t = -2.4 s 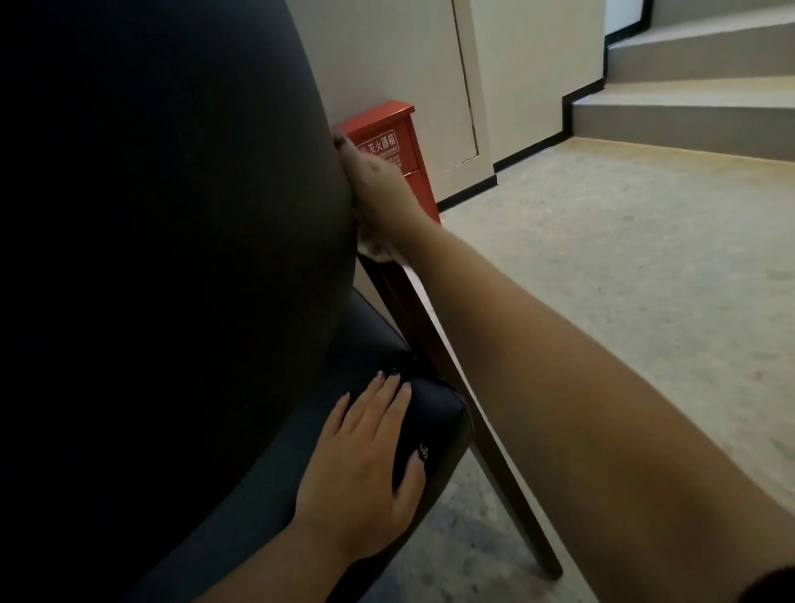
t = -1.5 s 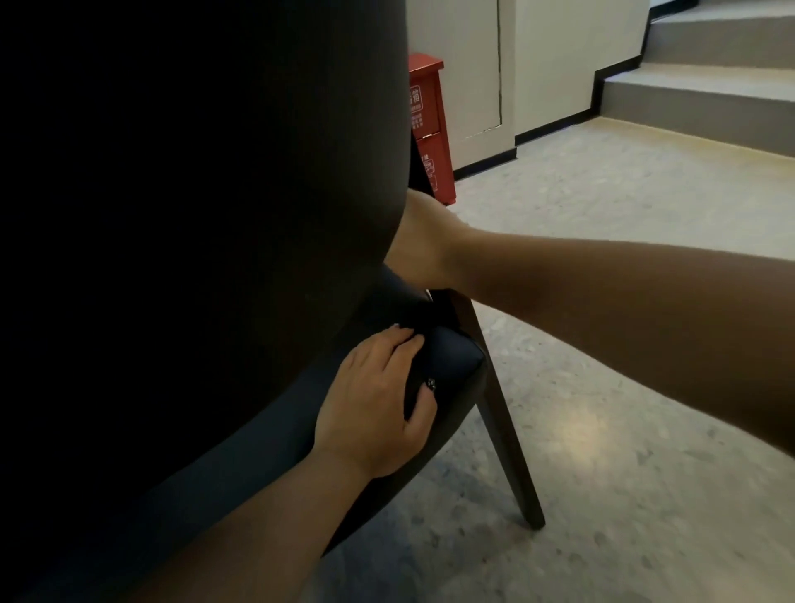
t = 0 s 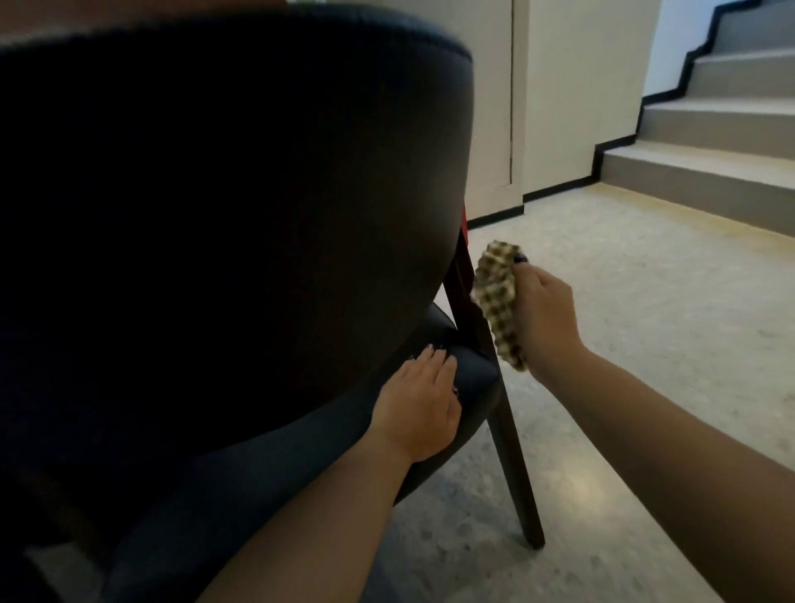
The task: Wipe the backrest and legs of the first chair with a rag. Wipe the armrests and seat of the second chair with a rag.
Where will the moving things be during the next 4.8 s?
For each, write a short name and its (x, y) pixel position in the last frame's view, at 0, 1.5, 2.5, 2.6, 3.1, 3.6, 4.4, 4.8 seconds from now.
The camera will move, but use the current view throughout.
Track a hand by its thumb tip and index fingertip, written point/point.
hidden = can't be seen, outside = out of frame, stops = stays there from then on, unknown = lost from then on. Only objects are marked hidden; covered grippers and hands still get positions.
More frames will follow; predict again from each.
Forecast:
green checkered rag: (497, 302) (298, 213) (245, 136) (274, 183) (402, 321) (376, 362) (326, 388) (226, 179)
left hand: (453, 387)/(452, 351) (231, 232)/(239, 241) (244, 305)/(247, 321) (247, 309)/(250, 329) (320, 374)/(313, 440) (287, 414)/(232, 511) (269, 565)/outside (199, 157)/(217, 169)
right hand: (515, 267)/(490, 286) (273, 171)/(300, 176) (244, 119)/(272, 137) (278, 164)/(299, 175) (354, 340)/(371, 341) (313, 397)/(344, 362) (308, 338)/(328, 357) (258, 152)/(263, 180)

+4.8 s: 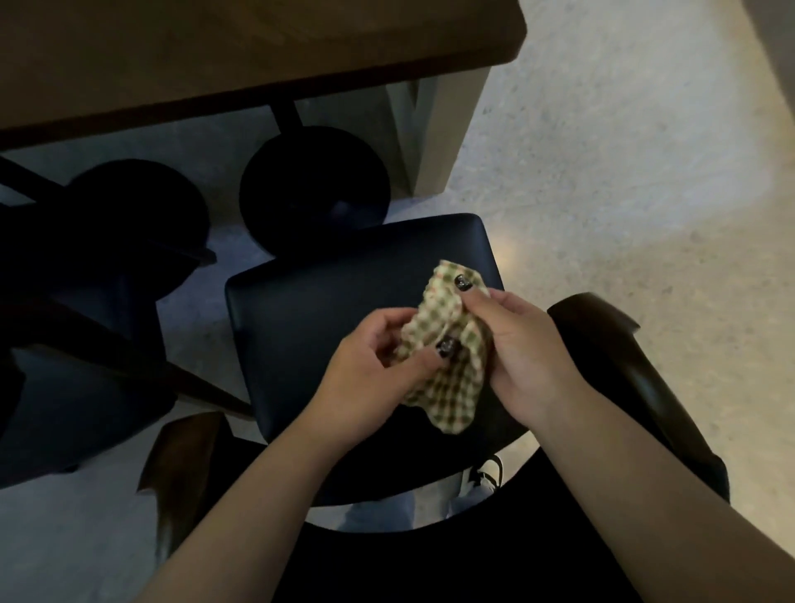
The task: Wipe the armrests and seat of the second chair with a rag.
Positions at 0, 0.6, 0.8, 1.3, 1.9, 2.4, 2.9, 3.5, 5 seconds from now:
green checkered rag: (447, 348) (497, 278) (587, 192) (524, 308) (515, 316) (504, 301) (463, 207) (423, 217) (241, 338)
left hand: (437, 342)/(429, 315) (469, 255)/(454, 240) (487, 232)/(483, 218) (481, 277)/(477, 241) (467, 284)/(471, 246) (468, 283)/(472, 244) (472, 282)/(470, 247) (339, 334)/(358, 279) (169, 372)/(182, 362)
right hand: (456, 291)/(447, 296) (492, 251)/(498, 228) (598, 167)/(604, 153) (525, 304)/(513, 292) (513, 302)/(491, 315) (508, 304)/(499, 319) (469, 201)/(464, 222) (421, 210)/(428, 223) (221, 402)/(243, 396)

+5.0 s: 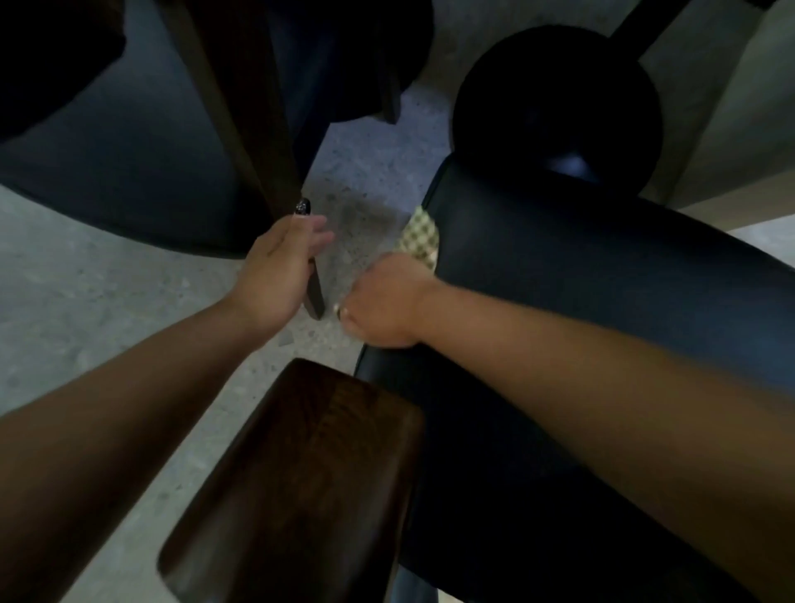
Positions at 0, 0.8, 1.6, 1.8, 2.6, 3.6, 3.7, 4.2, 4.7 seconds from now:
green checkered rag: (419, 241) (519, 165) outside outside (493, 185) (442, 422) (502, 316) (532, 216) (421, 466)
left hand: (313, 217)/(331, 215) (464, 275)/(465, 166) (536, 367)/(620, 225) (536, 366)/(617, 223) (378, 269)/(401, 235) (372, 306)/(441, 260) (373, 295)/(439, 261) (374, 304)/(437, 267) (382, 298)/(439, 264)
right hand: (338, 306)/(363, 316) (491, 183)/(490, 135) outside outside (451, 202)/(436, 159) (422, 474)/(391, 459) (501, 359)/(470, 329) (516, 254)/(515, 198) (429, 519)/(391, 474)

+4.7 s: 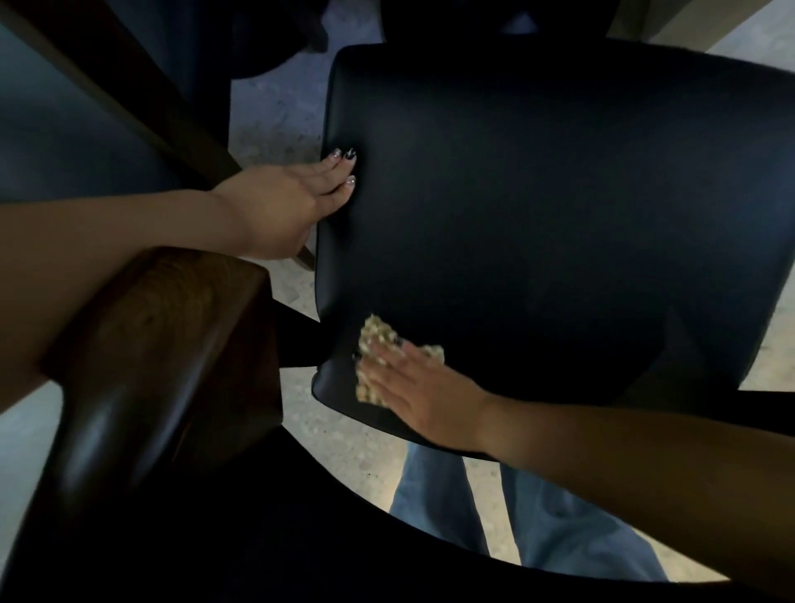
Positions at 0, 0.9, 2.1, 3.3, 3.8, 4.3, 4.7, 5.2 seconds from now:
green checkered rag: (388, 356) (420, 279) (692, 95) (582, 140) outside outside (596, 189) (685, 170)
left hand: (308, 219)/(353, 173) (311, 248)/(343, 176) (404, 194)/(435, 50) (418, 238)/(462, 81) (424, 236)/(463, 78) (429, 234)/(460, 73) (431, 235)/(447, 81) (421, 238)/(440, 87)
right hand: (399, 393)/(367, 369) (428, 321)/(402, 286) (679, 132)/(699, 74) (577, 188)/(557, 154) (784, 161)/outside (761, 210)/outside (544, 231)/(591, 172) (644, 214)/(672, 161)

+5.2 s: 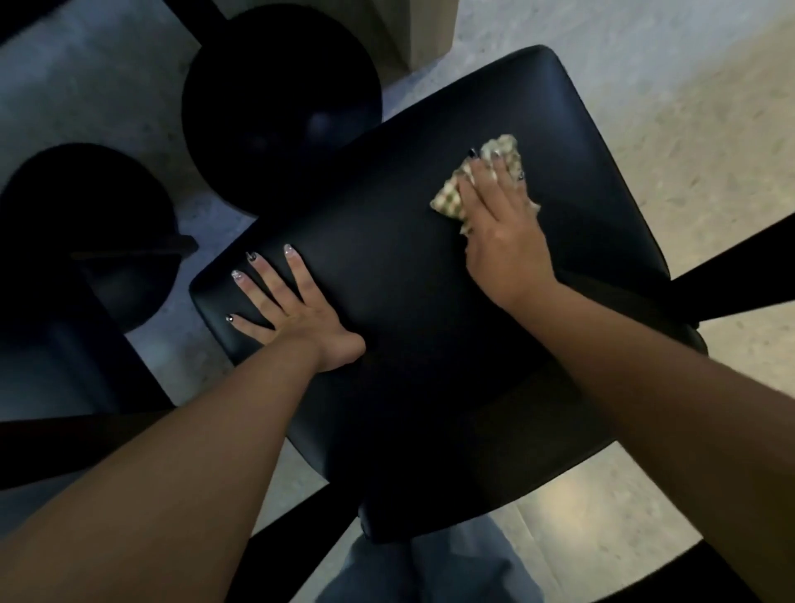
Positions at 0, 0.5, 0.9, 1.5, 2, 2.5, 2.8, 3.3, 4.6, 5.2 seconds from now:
green checkered rag: (482, 180) (541, 183) (597, 221) (661, 378) (450, 236) (479, 276) (544, 312) (558, 460) (609, 288) (465, 349)
left hand: (351, 362)/(276, 253) (333, 361)/(267, 253) (370, 355)/(341, 227) (393, 234)/(462, 169) (396, 213)/(435, 145) (386, 211)/(436, 150) (386, 208)/(438, 151) (383, 207)/(435, 153) (382, 209)/(426, 165) (389, 209)/(428, 162)
right hand: (484, 227)/(469, 180) (534, 221)/(538, 161) (567, 254)/(605, 198) (624, 381)/(686, 378) (440, 271)/(431, 245) (455, 308)/(469, 273) (523, 348)/(530, 317) (526, 458)/(576, 478) (578, 315)/(598, 263) (441, 376)/(433, 337)

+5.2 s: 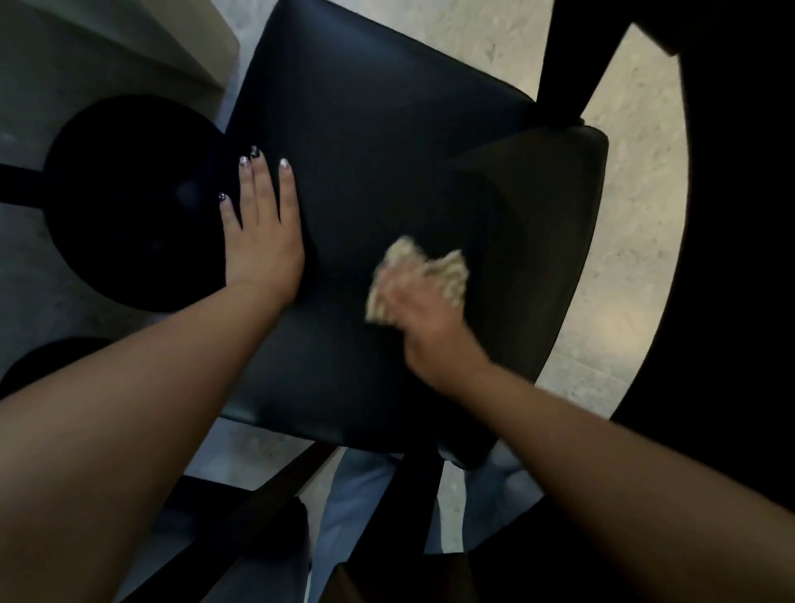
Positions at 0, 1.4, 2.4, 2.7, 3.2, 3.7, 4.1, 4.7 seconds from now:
green checkered rag: (415, 281) (475, 398) (443, 113) (358, 130) outside (270, 54) (249, 7) (407, 84)
left hand: (275, 221)/(273, 161) (280, 221)/(267, 159) (252, 261)/(234, 189) (259, 268)/(241, 193) (255, 257)/(239, 192) stops
right hand: (413, 315)/(385, 291) (453, 373)/(482, 375) (452, 164)/(443, 100) (361, 162)/(346, 120) outside/(298, 4) (194, 127)/(217, 127) (259, 22)/(258, 15) (410, 141)/(400, 89)

